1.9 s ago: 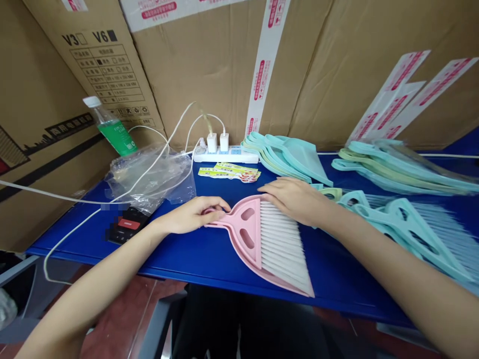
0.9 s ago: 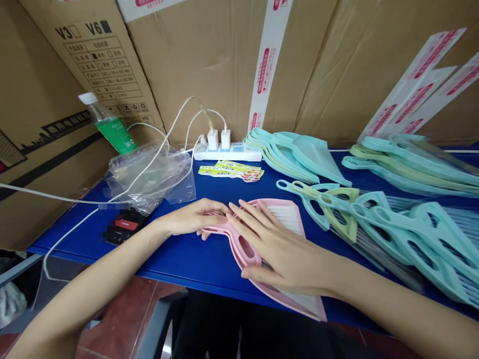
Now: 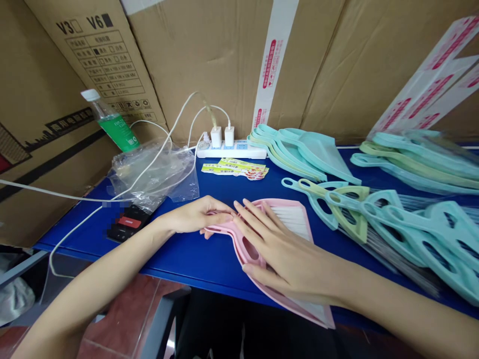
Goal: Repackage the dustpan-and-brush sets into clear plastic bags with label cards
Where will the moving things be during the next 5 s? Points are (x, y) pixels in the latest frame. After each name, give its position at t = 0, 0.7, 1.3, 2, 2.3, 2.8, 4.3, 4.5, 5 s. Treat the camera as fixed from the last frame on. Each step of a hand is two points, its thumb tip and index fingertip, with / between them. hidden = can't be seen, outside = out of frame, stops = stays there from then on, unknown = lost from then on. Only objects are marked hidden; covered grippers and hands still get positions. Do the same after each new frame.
pink dustpan and brush set: (258, 253) (259, 254) (259, 255) (255, 246) (249, 236) (250, 231) (255, 234) stops
yellow-green label card: (244, 169) (244, 169) (244, 169) (244, 169) (244, 169) (242, 168) (277, 235) stops
left hand: (240, 221)/(236, 230) (242, 224)/(239, 231) (242, 225)/(240, 232) (227, 217)/(232, 220) (219, 213)/(224, 218) (219, 213)/(223, 217) (227, 216)/(227, 221) stops
right hand: (238, 266)/(227, 217) (242, 265)/(224, 221) (242, 265)/(224, 222) (239, 275)/(224, 215) (245, 257)/(231, 204) (267, 168)/(258, 174) (276, 243)/(269, 199) (274, 253)/(270, 203) (274, 263)/(261, 209)

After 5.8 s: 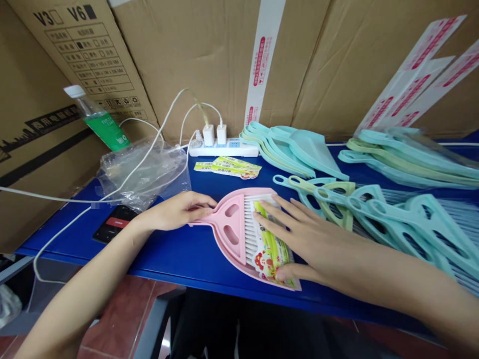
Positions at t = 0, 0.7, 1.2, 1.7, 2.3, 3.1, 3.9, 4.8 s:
pink dustpan and brush set: (246, 233) (246, 234) (246, 229) (247, 209) (257, 207) (261, 199) (263, 195) (287, 182)
yellow-green label card: (272, 245) (269, 234) (269, 230) (267, 202) (278, 199) (285, 192) (288, 188) (312, 176)
clear plastic bag: hidden hidden hidden hidden (154, 175) (152, 175) (155, 176) (220, 220)
left hand: (217, 213)/(219, 217) (215, 214)/(219, 218) (220, 211)/(221, 216) (214, 197)/(216, 204) (154, 181)/(155, 174) (162, 177)/(162, 165) (166, 175)/(170, 169) (190, 206)/(196, 223)
right hand: (270, 276)/(249, 220) (263, 257)/(254, 204) (264, 216)/(257, 185) (268, 185)/(261, 160) (274, 192)/(264, 178) (284, 185)/(273, 166) (287, 182)/(276, 164) (309, 173)/(302, 155)

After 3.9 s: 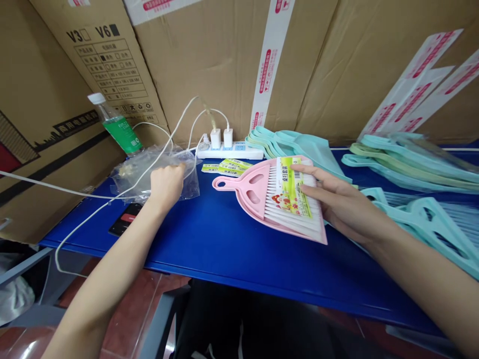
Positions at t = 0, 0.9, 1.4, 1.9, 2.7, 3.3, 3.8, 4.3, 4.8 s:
pink dustpan and brush set: (268, 194) (291, 183) (284, 194) (276, 206) (278, 204) (267, 207) (263, 206) (251, 214) (241, 212)
yellow-green label card: (292, 187) (315, 177) (306, 187) (297, 198) (299, 196) (286, 198) (284, 199) (272, 208) (261, 209)
clear plastic bag: (166, 176) (228, 217) (218, 207) (211, 203) (214, 206) (217, 203) (211, 208) (220, 213) (221, 215)
left hand: (177, 174)/(180, 170) (200, 204)/(205, 219) (190, 184)/(194, 187) (192, 188)/(198, 189) (222, 216)/(229, 226) (229, 211)/(240, 216) (179, 186)/(179, 196) (203, 197)/(199, 204) (196, 193)/(191, 188)
right hand: (291, 182)/(281, 166) (312, 174)/(306, 158) unknown

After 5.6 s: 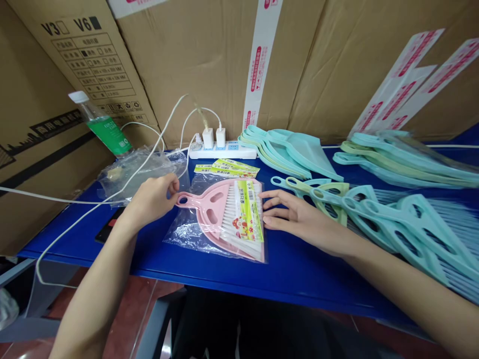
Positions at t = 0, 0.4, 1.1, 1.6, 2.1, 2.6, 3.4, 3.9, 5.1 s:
pink dustpan and brush set: (223, 214) (210, 212) (212, 213) (212, 213) (211, 213) (211, 214) (211, 215) (214, 217) (236, 210)
yellow-green label card: (246, 211) (237, 210) (237, 211) (235, 212) (233, 214) (230, 214) (228, 215) (233, 219) (241, 221)
clear plastic bag: (219, 219) (219, 219) (219, 219) (219, 219) (219, 219) (219, 219) (219, 219) (230, 229) (243, 231)
left hand: (176, 195)/(174, 193) (161, 193)/(163, 194) (158, 195)/(166, 196) (159, 193)/(166, 197) (159, 193)/(167, 197) (159, 193)/(167, 197) (159, 192)/(166, 194) (202, 265)/(216, 245) (204, 215)/(210, 226)
right hand: (258, 220)/(256, 200) (258, 223)/(254, 204) (251, 225)/(236, 215) (244, 230)/(231, 210) (242, 238)/(222, 214) (241, 242)/(224, 216) (256, 216)/(246, 207) (268, 214)/(250, 210) (293, 226)/(284, 227)

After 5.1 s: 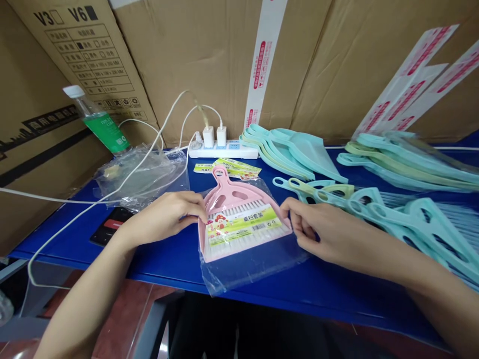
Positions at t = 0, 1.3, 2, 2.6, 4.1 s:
clear plastic bag: (244, 235) (239, 224) (242, 216) stops
left hand: (203, 217)/(209, 229) (189, 280)/(217, 253) (206, 249)/(210, 250) (206, 233)/(207, 242) (220, 219)/(203, 229)
right hand: (297, 230)/(287, 230) (283, 242)/(293, 248) (280, 233)/(295, 249) (281, 224)/(307, 236) (276, 218)/(294, 227)

